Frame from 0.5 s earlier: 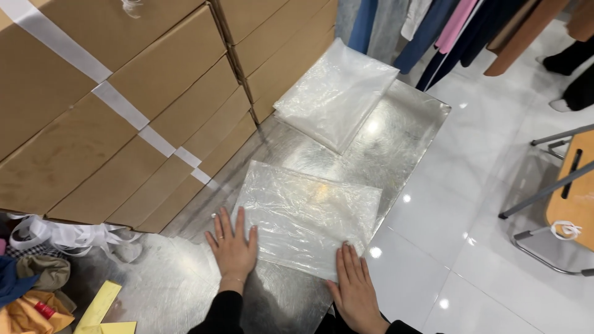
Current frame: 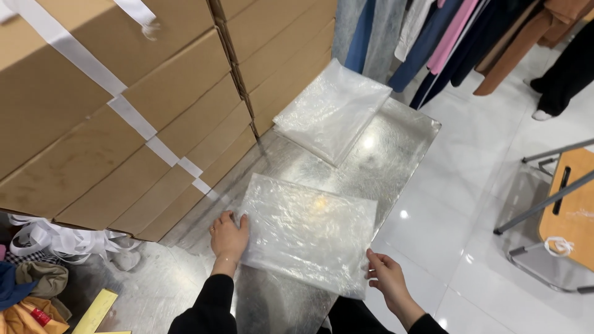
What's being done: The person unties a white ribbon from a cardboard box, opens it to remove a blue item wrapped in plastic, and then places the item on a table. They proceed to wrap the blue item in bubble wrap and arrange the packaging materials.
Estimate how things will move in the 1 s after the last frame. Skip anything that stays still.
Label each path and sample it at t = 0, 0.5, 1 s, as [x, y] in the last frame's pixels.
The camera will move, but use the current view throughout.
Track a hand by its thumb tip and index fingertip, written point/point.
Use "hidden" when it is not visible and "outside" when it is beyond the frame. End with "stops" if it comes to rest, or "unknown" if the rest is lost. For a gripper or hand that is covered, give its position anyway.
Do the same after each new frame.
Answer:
folded clear plastic bag: [309, 234] [327, 204] [332, 120]
left hand: [244, 217]/[231, 215] [269, 220]/[261, 223] [301, 160]/[297, 155]
right hand: [368, 251]/[367, 259] [392, 192]/[391, 193] [367, 79]/[366, 79]

